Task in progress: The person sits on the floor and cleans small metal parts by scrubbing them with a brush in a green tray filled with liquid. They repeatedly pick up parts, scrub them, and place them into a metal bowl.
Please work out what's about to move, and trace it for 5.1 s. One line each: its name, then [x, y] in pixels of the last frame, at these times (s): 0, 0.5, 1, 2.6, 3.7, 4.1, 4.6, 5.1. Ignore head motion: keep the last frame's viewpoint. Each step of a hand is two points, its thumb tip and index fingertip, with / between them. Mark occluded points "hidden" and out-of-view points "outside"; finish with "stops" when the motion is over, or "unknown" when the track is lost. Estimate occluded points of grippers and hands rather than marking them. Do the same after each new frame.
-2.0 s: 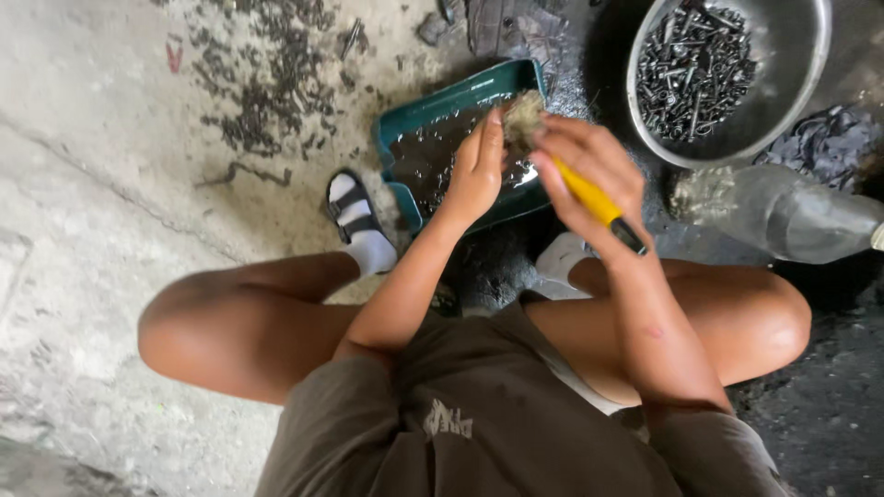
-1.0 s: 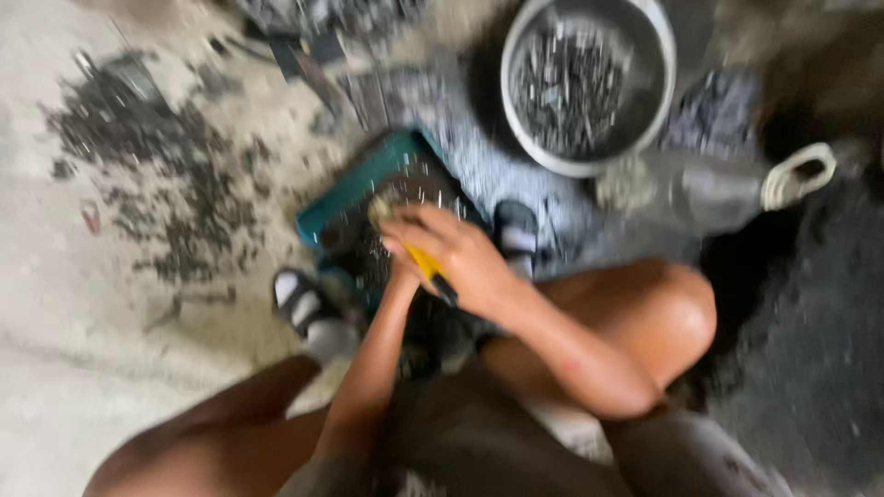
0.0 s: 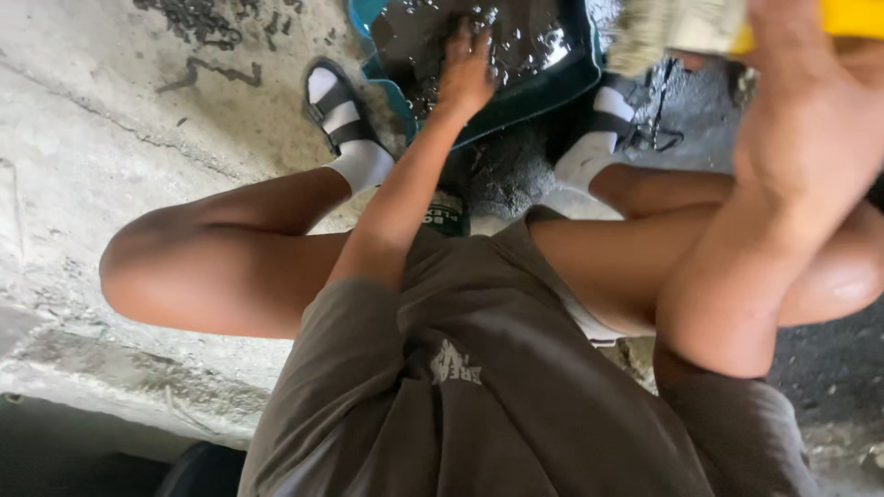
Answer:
yellow-handled brush: [773, 19] [871, 15] [721, 107] [626, 91] [641, 58] [648, 64] [627, 84] [606, 88]
left hand: [495, 67]/[491, 13] [502, 49]/outside [455, 83]/[449, 40] [489, 80]/[490, 55] [459, 44]/[463, 35] [455, 108]/[471, 71] [453, 104]/[459, 92] [451, 101]/[449, 78]
right hand: [768, 2]/outside outside [671, 83]/[677, 57] [592, 81]/[598, 51] [604, 83]/[606, 50] [604, 83]/[610, 50] [581, 93]/[585, 60] [567, 92]/[572, 64]

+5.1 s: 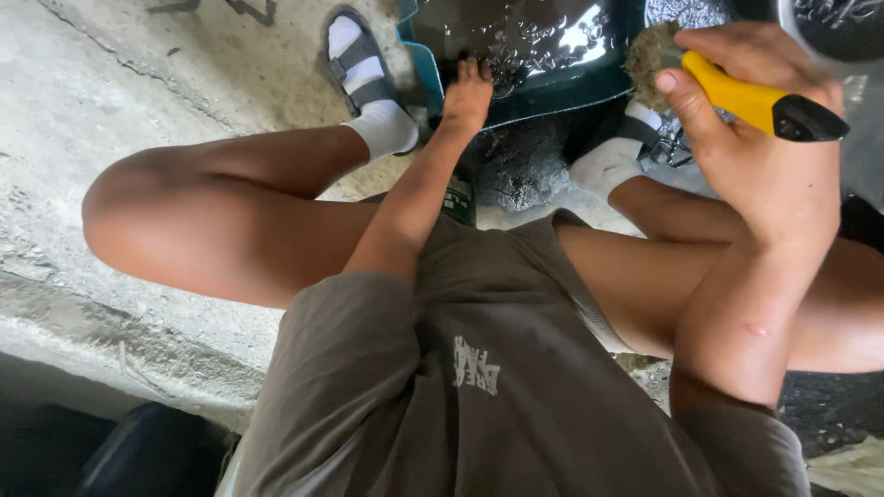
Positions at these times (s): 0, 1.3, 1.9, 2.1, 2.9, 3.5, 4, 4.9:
yellow-handled brush: [728, 92] [812, 66] [691, 73] [629, 88] [589, 131] [555, 142] [554, 166] [519, 200]
long metal bolt: hidden hidden outside outside outside outside outside [529, 12]
left hand: [485, 79]/[486, 54] [562, 1]/[570, 6] outside outside outside outside outside [512, 41]/outside
right hand: [678, 90]/[695, 58] [740, 41]/[763, 7] [634, 32]/outside [605, 54]/[632, 17] [559, 85]/[560, 61] [547, 98]/[541, 82] [542, 95]/[541, 78] [509, 146]/[504, 141]

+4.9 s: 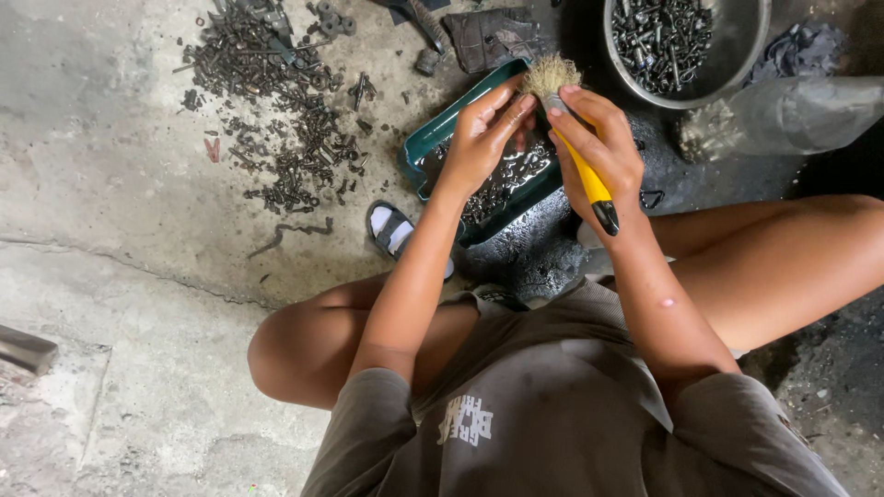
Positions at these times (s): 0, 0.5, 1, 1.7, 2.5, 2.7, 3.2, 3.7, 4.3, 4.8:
yellow-handled brush: [576, 149] [579, 127] [587, 122] [574, 141] [590, 136] [592, 141] [588, 135] [594, 131] [529, 158] [655, 74]
long metal bolt: [526, 91] [528, 77] [527, 71] [533, 73] [538, 84] [534, 76] [535, 76] [506, 71] [507, 139] hidden
left hand: [525, 103]/[535, 75] [524, 95]/[538, 70] [510, 86]/[531, 61] [519, 88]/[537, 63] [542, 99]/[539, 66] [532, 94]/[527, 64] [518, 95]/[533, 73] [490, 78]/[512, 65] [504, 127]/[487, 123] [479, 156]/[464, 154]
right hand: [554, 130]/[554, 112] [573, 124]/[563, 93] [569, 109]/[567, 89] [563, 120]/[562, 102] [561, 123]/[568, 99] [565, 125]/[571, 102] [568, 121]/[568, 98] [572, 110]/[575, 86] [509, 141]/[509, 136] [658, 46]/[645, 45]

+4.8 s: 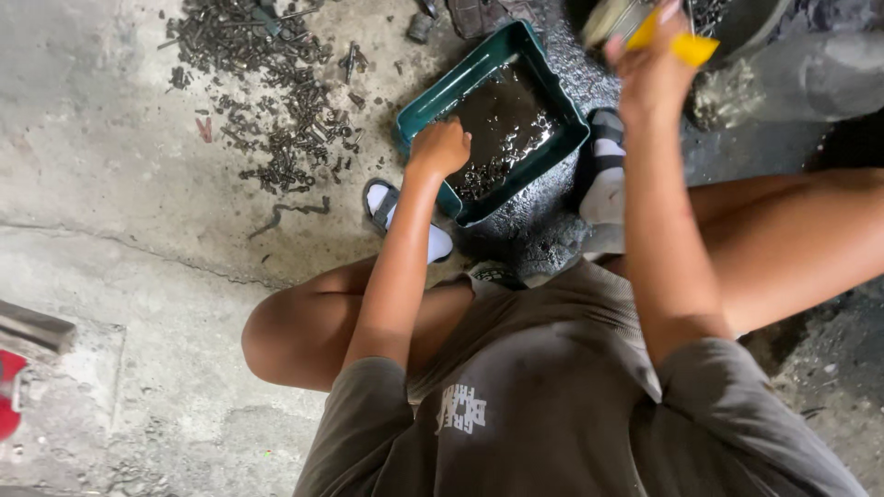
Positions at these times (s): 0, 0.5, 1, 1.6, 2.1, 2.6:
yellow-handled brush: [660, 36] [554, 154] [659, 64] [709, 41] [698, 37] [697, 46]
left hand: [472, 131]/[457, 130] [464, 146]/[461, 141] [475, 165]/[474, 150] [478, 182]/[469, 166] [493, 192]/[489, 188] [497, 180]/[494, 186]
right hand: [664, 3]/[650, 3] [549, 120]/[548, 121] [629, 57]/[616, 67] [683, 59]/[669, 37] [675, 56]/[658, 28] [686, 68]/[664, 40]

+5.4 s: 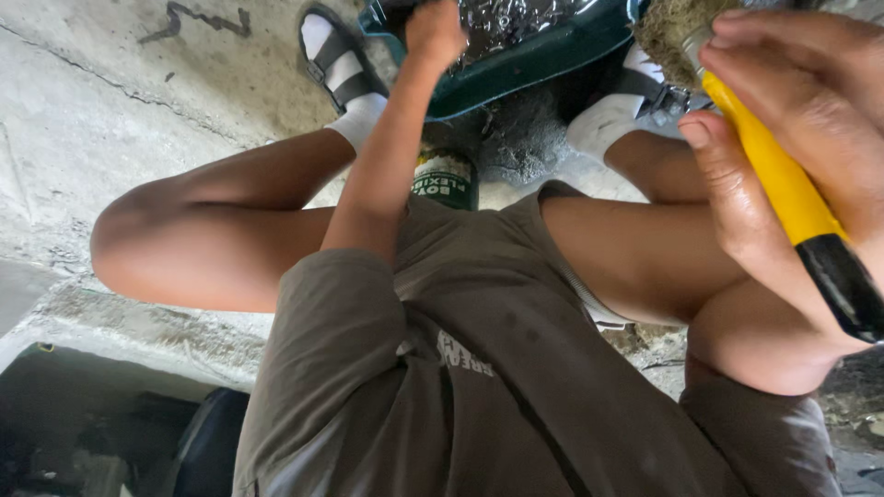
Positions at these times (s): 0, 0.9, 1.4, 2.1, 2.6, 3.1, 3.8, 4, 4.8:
yellow-handled brush: [760, 152] [760, 147] [762, 146] [771, 134] [733, 135] [720, 126] [608, 110] [603, 92] [595, 108]
socket-head metal bolt: hidden hidden hidden hidden hidden [470, 9] hidden hidden [440, 20]
right hand: [718, 129]/[725, 73] [728, 131]/[740, 79] [739, 134]/[753, 84] [764, 137]/[770, 78] [719, 133]/[725, 86] [690, 110]/[713, 65] [534, 112]/[545, 50] [504, 76]/[525, 19] [501, 76]/[560, 65]

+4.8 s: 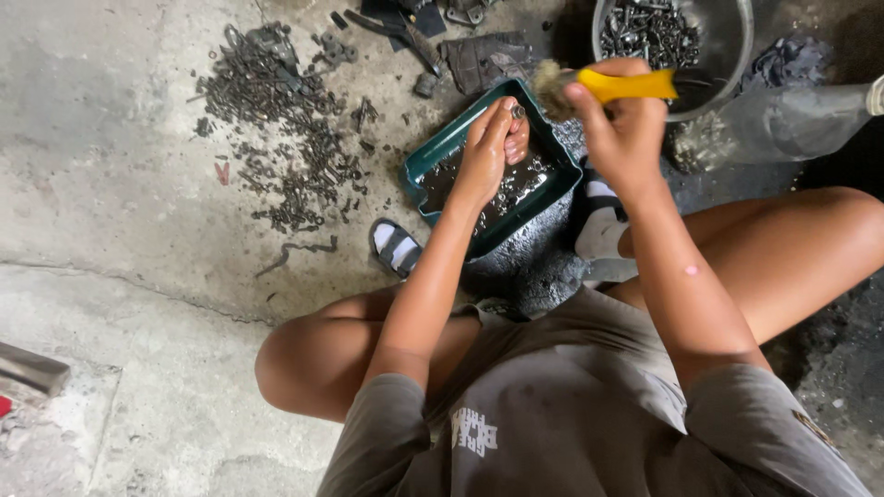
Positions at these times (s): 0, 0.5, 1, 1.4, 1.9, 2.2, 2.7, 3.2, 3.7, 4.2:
yellow-handled brush: [615, 87] [571, 104] [577, 109] [559, 135] [600, 102] [592, 105] [616, 108] [635, 111] [560, 165] [551, 170]
socket-head metal bolt: [518, 113] [513, 107] [514, 108] [504, 106] [511, 106] [510, 109] [516, 114] [495, 122] [506, 117] [503, 113]
left hand: [510, 103]/[512, 129] [507, 104]/[520, 115] [508, 98]/[520, 119] [499, 100]/[516, 112] [506, 106]/[514, 117] [503, 104]/[511, 116] [514, 107]/[520, 128] [484, 105]/[483, 136] [499, 107]/[503, 136] [498, 108]/[507, 133]
right hand: [566, 96]/[590, 81] [549, 107]/[563, 96] [554, 113]/[572, 99] [539, 132]/[550, 120] [558, 110]/[573, 101] [550, 116]/[566, 104] [566, 117]/[584, 102] [589, 113]/[606, 105] [544, 165]/[533, 141] [544, 171]/[541, 147]

